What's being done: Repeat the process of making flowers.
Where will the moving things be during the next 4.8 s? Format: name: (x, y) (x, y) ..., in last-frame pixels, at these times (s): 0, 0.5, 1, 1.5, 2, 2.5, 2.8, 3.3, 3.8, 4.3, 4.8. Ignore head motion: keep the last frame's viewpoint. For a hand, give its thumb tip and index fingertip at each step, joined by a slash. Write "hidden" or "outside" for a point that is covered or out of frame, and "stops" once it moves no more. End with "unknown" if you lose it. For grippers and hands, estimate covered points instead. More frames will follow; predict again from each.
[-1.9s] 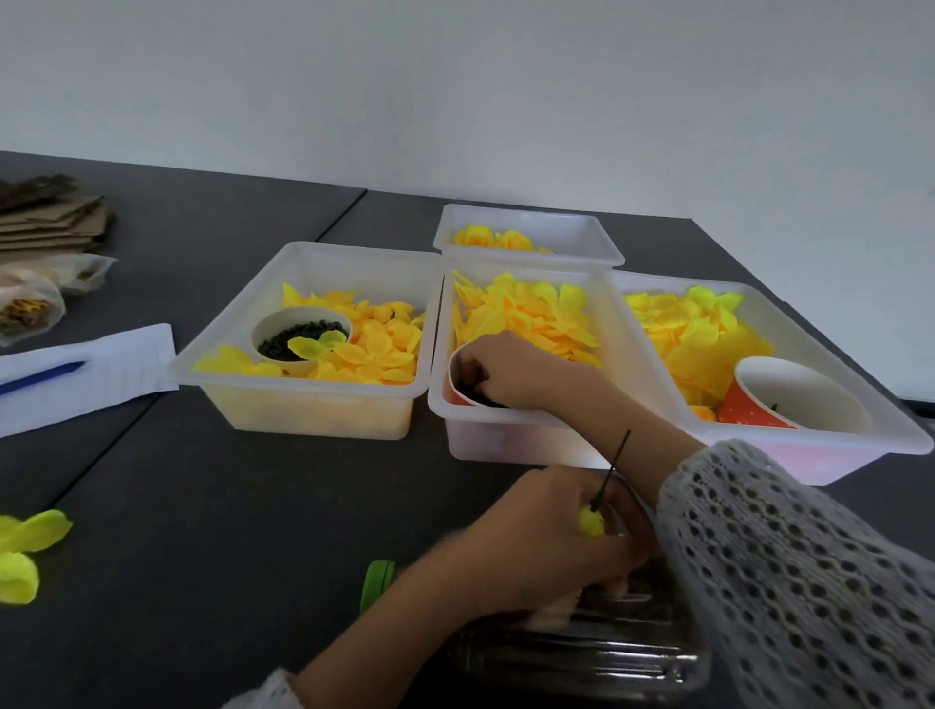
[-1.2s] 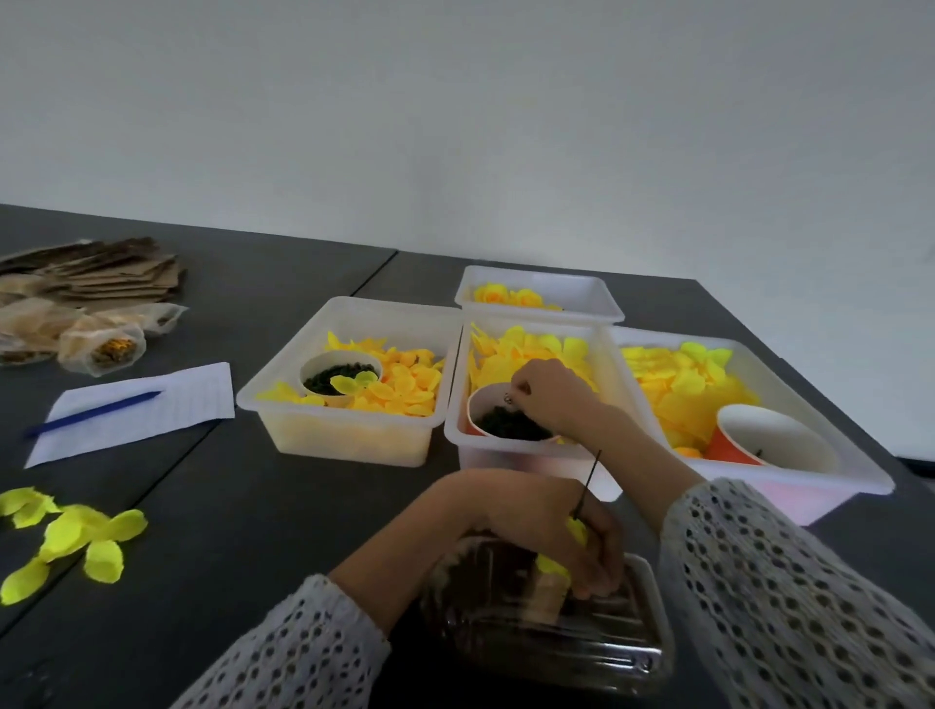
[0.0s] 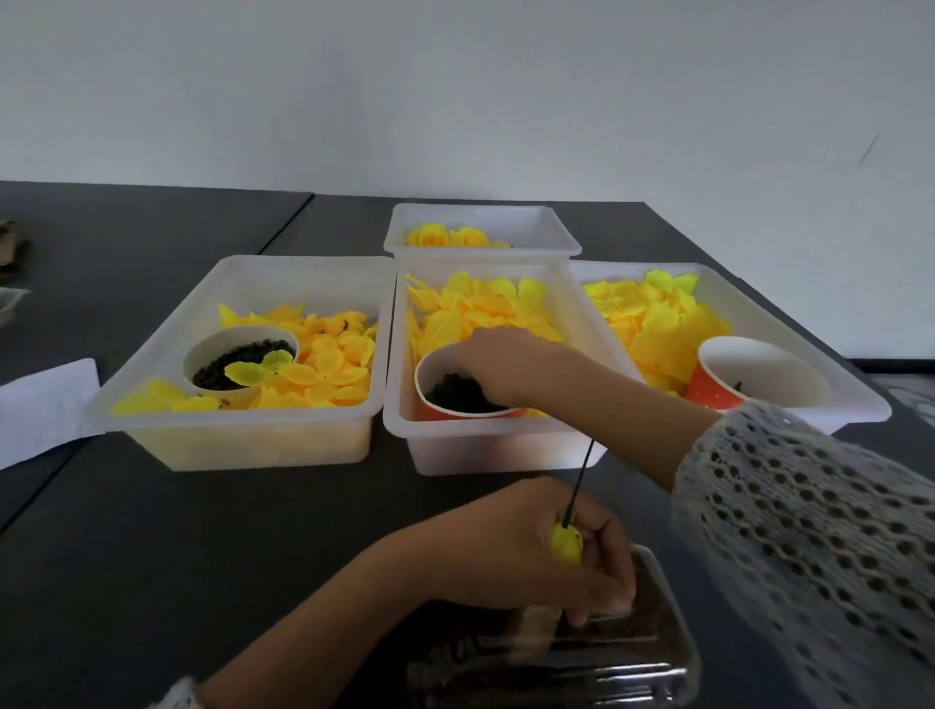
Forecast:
small green plastic flower cap: hidden hidden hidden hidden (609, 400) (590, 450) (566, 522) (565, 539) stops
left hand: (625, 587)/(617, 588) (626, 593)/(628, 595) (626, 596)/(626, 596) (620, 595)/(620, 595) (622, 598)/(616, 595) (624, 596)/(614, 593) (623, 596)/(615, 592) (607, 583)/(612, 582) (613, 593)/(654, 576) (626, 605)/(586, 592) (626, 597)/(587, 597)
right hand: (479, 370)/(434, 356) (495, 373)/(483, 366) (489, 375)/(479, 366) (470, 344)/(474, 350) (594, 376)/(593, 414) (574, 427)/(564, 472) (584, 409)/(581, 439) (543, 524)/(563, 529) (548, 544)/(557, 537) (534, 345)/(529, 304) (549, 294)/(558, 300)

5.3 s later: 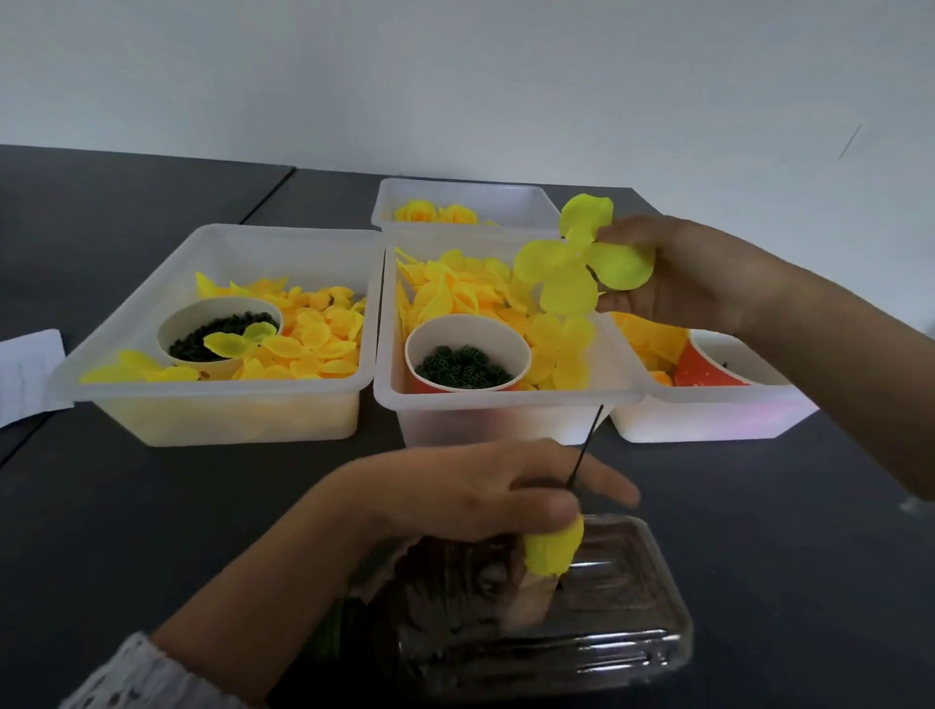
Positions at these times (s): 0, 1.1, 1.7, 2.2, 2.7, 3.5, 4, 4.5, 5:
yellow rounded four-petal layer: (580, 257) (604, 416) (602, 405) (602, 416) (612, 399) (601, 417) (579, 484) (562, 522) (553, 541)
left hand: (612, 508)/(615, 489) (540, 391)/(541, 359) (535, 411)/(531, 345) (527, 399)/(528, 339) (532, 391)/(540, 332) (534, 406)/(521, 339) (526, 466)/(518, 402) (516, 485)/(517, 442) (487, 400)/(495, 375)
right hand: (594, 237)/(563, 241) (635, 383)/(646, 417) (652, 384)/(657, 415) (659, 381)/(673, 425) (682, 351)/(698, 406) (650, 378)/(677, 421) (612, 444)/(632, 478) (591, 458)/(621, 506) (568, 333)/(569, 309)

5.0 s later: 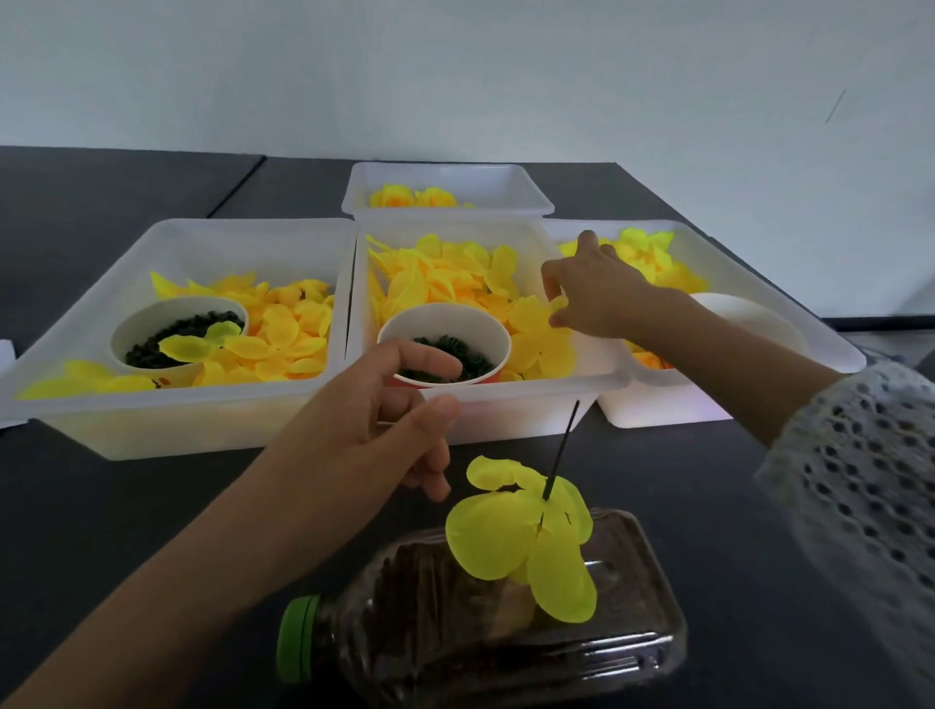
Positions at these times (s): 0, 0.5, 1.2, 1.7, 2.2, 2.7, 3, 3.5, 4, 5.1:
yellow rounded four-petal layer: (539, 336) (527, 301) (588, 448) (618, 417) (589, 434) (576, 418) (552, 472) (536, 523) (532, 513) (565, 542)
left hand: (452, 399)/(466, 369) (415, 310)/(497, 397) (497, 365)/(514, 414) (506, 319)/(514, 387) (516, 374)/(500, 414) (499, 359)/(501, 408) (490, 405)/(479, 453) (495, 473)/(469, 524) (450, 416)/(452, 409) (595, 513)/(628, 481)
right hand: (551, 317)/(551, 292) (587, 259)/(612, 266) (672, 381)/(678, 394) (714, 380)/(723, 396) (671, 431)/(676, 458) (658, 421)/(660, 441) (629, 462)/(646, 481) (591, 532)/(618, 553) (626, 549)/(626, 558) (632, 294)/(636, 263)

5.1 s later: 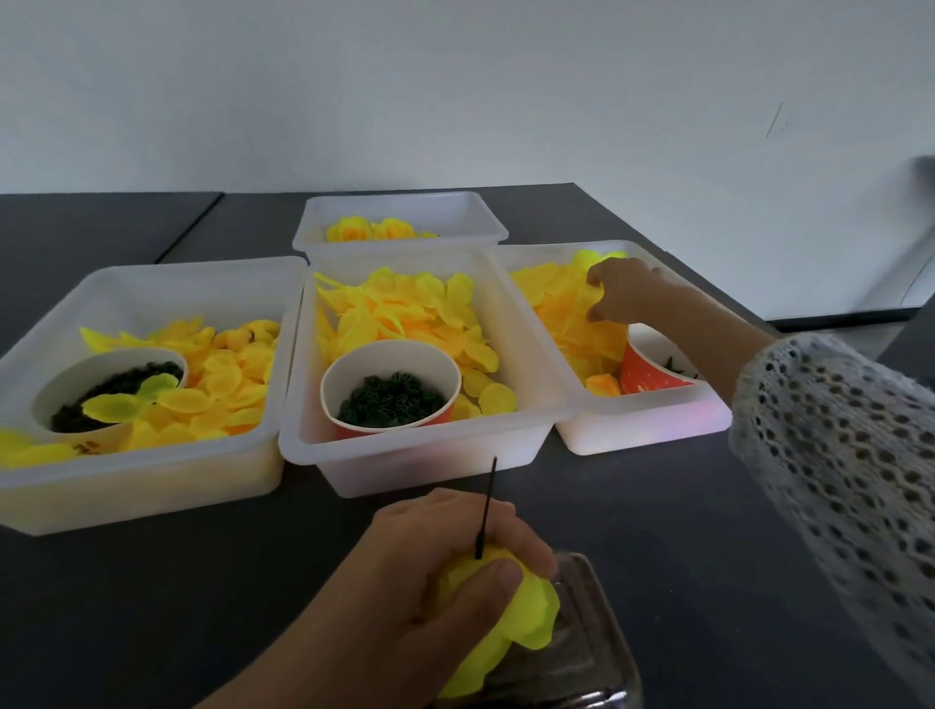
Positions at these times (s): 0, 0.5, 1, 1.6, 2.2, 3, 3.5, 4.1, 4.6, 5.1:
yellow rounded four-petal layer: (500, 604) (490, 595) (469, 632) (469, 632) (469, 632) (469, 632) (469, 632) hidden hidden hidden
yellow pointed four-petal layer: hidden (615, 260) (527, 351) (482, 385) (490, 396) (487, 442) (483, 487) (479, 560) (484, 579) (484, 579)
left hand: (526, 572)/(563, 531) (498, 518)/(526, 457) (418, 319)/(457, 427) (386, 379)/(433, 492) (396, 439)/(423, 572) (396, 454)/(412, 576) (406, 475)/(400, 578) (416, 579)/(407, 600) (304, 410)/(310, 488) (283, 395)/(298, 456)
right hand: (587, 316)/(589, 285) (610, 232)/(630, 240) (499, 293)/(469, 327) (547, 411)/(608, 470) (581, 362)/(623, 435) (557, 424)/(619, 472) (539, 464)/(596, 513) (506, 541)/(553, 592) (586, 292)/(590, 285) (571, 263)/(586, 268)

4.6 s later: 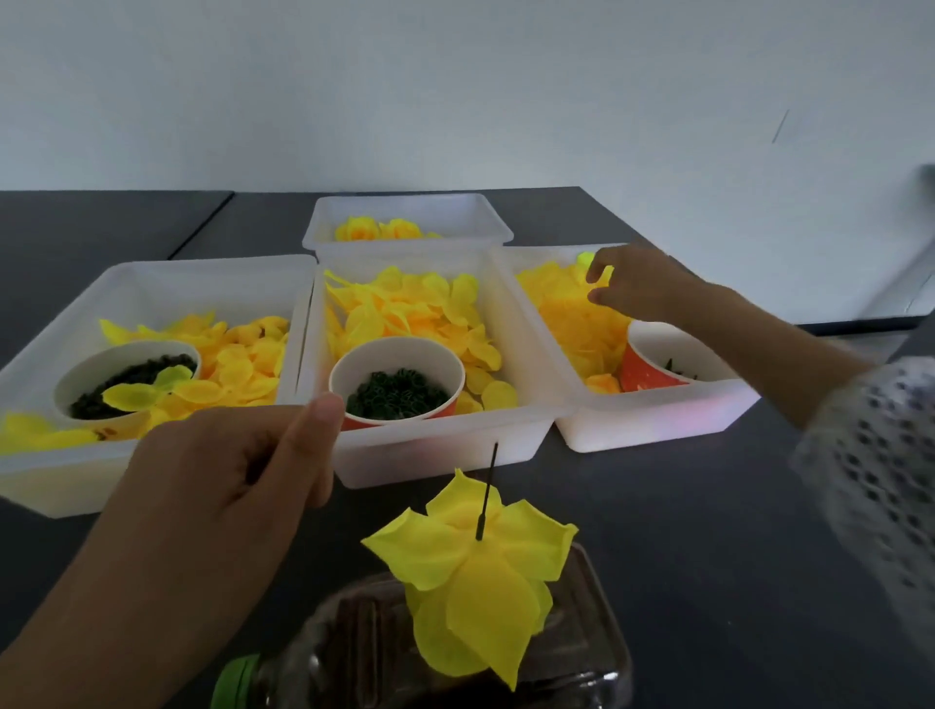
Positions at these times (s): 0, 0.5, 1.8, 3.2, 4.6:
yellow pointed four-petal layer: hidden (552, 270) (481, 491) (493, 451) (490, 472)
left hand: (320, 393)/(322, 470) (299, 381)/(311, 440) (392, 460)/(442, 605) (473, 505)/(443, 597) (452, 515)/(437, 594)
right hand: (588, 293)/(592, 286) (574, 265)/(589, 270) (540, 405)/(589, 509) (515, 367)/(555, 415) (506, 391)/(564, 451)

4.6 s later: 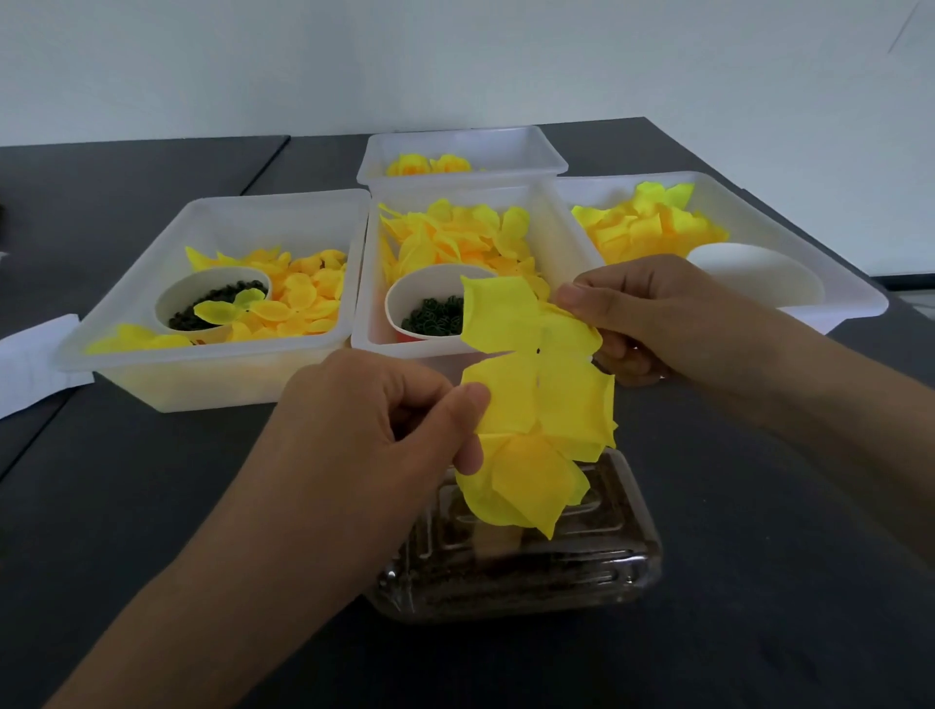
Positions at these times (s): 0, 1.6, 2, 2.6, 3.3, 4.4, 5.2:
yellow pointed four-petal layer: (536, 365) (517, 445) stops
yellow pointed four-petal layer: hidden hidden hidden hidden (551, 307) (533, 357) (534, 351)
left hand: (501, 383)/(485, 457) (498, 446)/(492, 541) (372, 300)/(361, 414) (329, 298)/(350, 357) (485, 287)/(467, 411) (501, 337)/(441, 396) (475, 320)/(462, 402)
right hand: (554, 291)/(609, 346) (543, 367)/(579, 421) (675, 205)/(667, 210) (616, 236)/(623, 230) (584, 235)/(578, 247) (619, 221)/(600, 352) (577, 308)/(624, 368)

